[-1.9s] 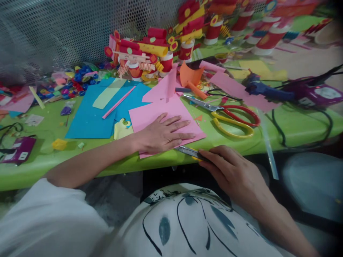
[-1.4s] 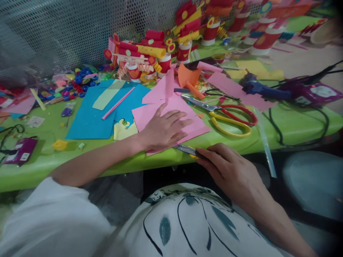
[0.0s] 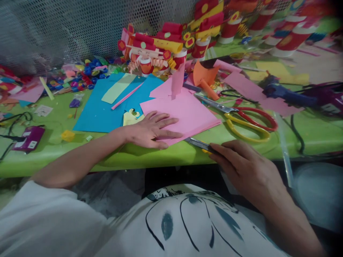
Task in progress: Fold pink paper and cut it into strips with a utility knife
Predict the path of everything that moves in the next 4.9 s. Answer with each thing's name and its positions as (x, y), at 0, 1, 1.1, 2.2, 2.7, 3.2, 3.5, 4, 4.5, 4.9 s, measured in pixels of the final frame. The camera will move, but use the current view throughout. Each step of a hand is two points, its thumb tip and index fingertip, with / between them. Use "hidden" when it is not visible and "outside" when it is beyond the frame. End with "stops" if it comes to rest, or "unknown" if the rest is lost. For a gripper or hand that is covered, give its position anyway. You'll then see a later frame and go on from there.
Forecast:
yellow and black utility knife: (207, 148) (194, 151) (195, 151) (196, 150) (194, 150) (195, 150) (195, 150) (194, 149) (193, 149) (190, 152)
right hand: (214, 155)/(209, 145) (201, 158)/(197, 148) (201, 158)/(197, 148) (203, 156)/(198, 147) (202, 156)/(195, 147) (202, 155)/(197, 145) (202, 156)/(197, 145) (202, 155)/(195, 145) (200, 154)/(193, 147) (196, 156)/(189, 149)

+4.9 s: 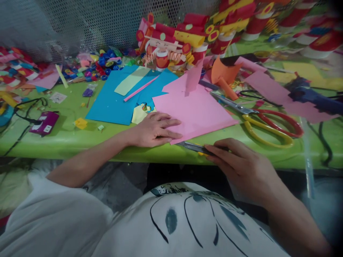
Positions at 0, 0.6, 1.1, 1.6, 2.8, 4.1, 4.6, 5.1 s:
pink paper sheet: (195, 114) (194, 113) (198, 112) (202, 111) (202, 111) (189, 113) (182, 119) (183, 119)
yellow and black utility knife: (203, 151) (197, 155) (241, 148) (258, 124) (268, 124) (260, 111) (252, 115) (252, 115)
narrow pink paper strip: hidden hidden (191, 111) (183, 113) (145, 78) (142, 84) stops
left hand: (169, 139)/(180, 137) (170, 140)/(180, 137) (175, 131)/(179, 133) (181, 126)/(184, 116) (143, 88)/(141, 81) (164, 135)/(160, 139) (154, 143)/(155, 144) (166, 150)/(167, 139)
right hand: (209, 155)/(202, 147) (206, 160)/(198, 151) (242, 158)/(240, 142) (240, 137)/(245, 122) (236, 140)/(270, 121) (247, 122)/(248, 114) (220, 142)/(212, 138) (218, 143)/(213, 137)

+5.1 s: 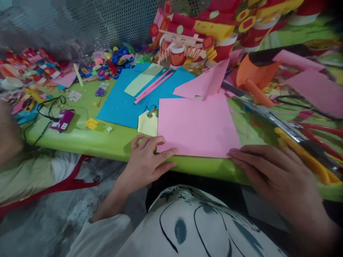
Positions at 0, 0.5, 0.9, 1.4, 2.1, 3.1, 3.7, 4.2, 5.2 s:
left hand: (173, 161)/(175, 149) (151, 158)/(149, 161) (159, 151)/(160, 152) (159, 145)/(158, 150) (158, 146)/(158, 151) (175, 162)/(179, 155) (207, 180)/(222, 145) (194, 171)/(223, 149) (192, 169)/(203, 147)
right hand: (238, 160)/(231, 154) (237, 160)/(231, 154) (238, 159)/(233, 153) (236, 150)/(240, 152) (234, 152)/(238, 151) (240, 161)/(223, 150) (250, 170)/(229, 156) (251, 171)/(228, 155) (228, 164)/(222, 152)

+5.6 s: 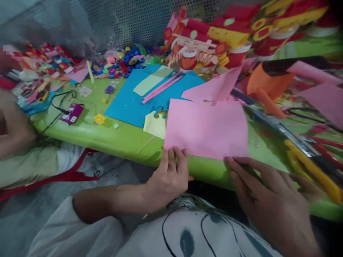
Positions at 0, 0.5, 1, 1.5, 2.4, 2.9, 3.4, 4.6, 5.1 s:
pink paper sheet: (206, 128) (206, 130) (204, 134) (204, 136) (203, 134) (217, 131) (217, 132) (214, 132) (214, 132)
left hand: (191, 172)/(187, 150) (178, 170)/(175, 149) (166, 164)/(162, 157) (163, 156)/(167, 160) (163, 153)/(163, 158) (163, 155)/(160, 153) (170, 150)/(173, 146) (170, 148)/(167, 152) (169, 149)/(166, 146)
right hand: (231, 170)/(227, 158) (230, 172)/(228, 156) (234, 177)/(229, 161) (237, 174)/(232, 165) (236, 163)/(238, 162) (245, 163)/(246, 159) (246, 174)/(241, 165) (245, 166)/(247, 163) unknown

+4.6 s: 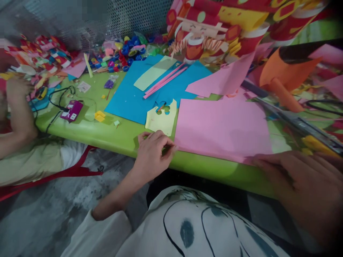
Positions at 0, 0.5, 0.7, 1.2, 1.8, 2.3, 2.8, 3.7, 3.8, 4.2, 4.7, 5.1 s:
left hand: (174, 146)/(171, 150) (174, 147)/(170, 143) (172, 146)/(170, 138) (176, 150)/(195, 149) (225, 192)/(236, 157) (221, 192)/(225, 152) (219, 191)/(230, 155) (216, 192)/(234, 158) (217, 193)/(236, 158) (220, 194)/(253, 159) (212, 188)/(253, 159) (203, 181)/(213, 151)

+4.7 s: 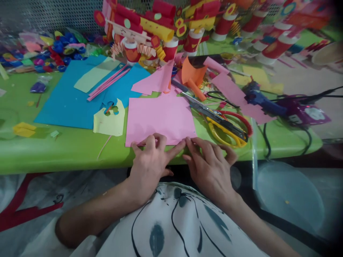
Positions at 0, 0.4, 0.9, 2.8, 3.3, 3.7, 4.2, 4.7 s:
left hand: (167, 170)/(185, 137) (160, 167)/(160, 138) (154, 164)/(143, 138) (166, 160)/(164, 144) (148, 159)/(148, 146) (130, 150)/(133, 140) (131, 150)/(133, 144) (130, 148)/(131, 149)
right hand: (187, 154)/(185, 138) (189, 154)/(185, 138) (188, 154)/(185, 136) (200, 160)/(198, 149) (194, 148)/(189, 143) (195, 147)/(188, 142) (194, 147)/(192, 144) (194, 143)/(194, 142)

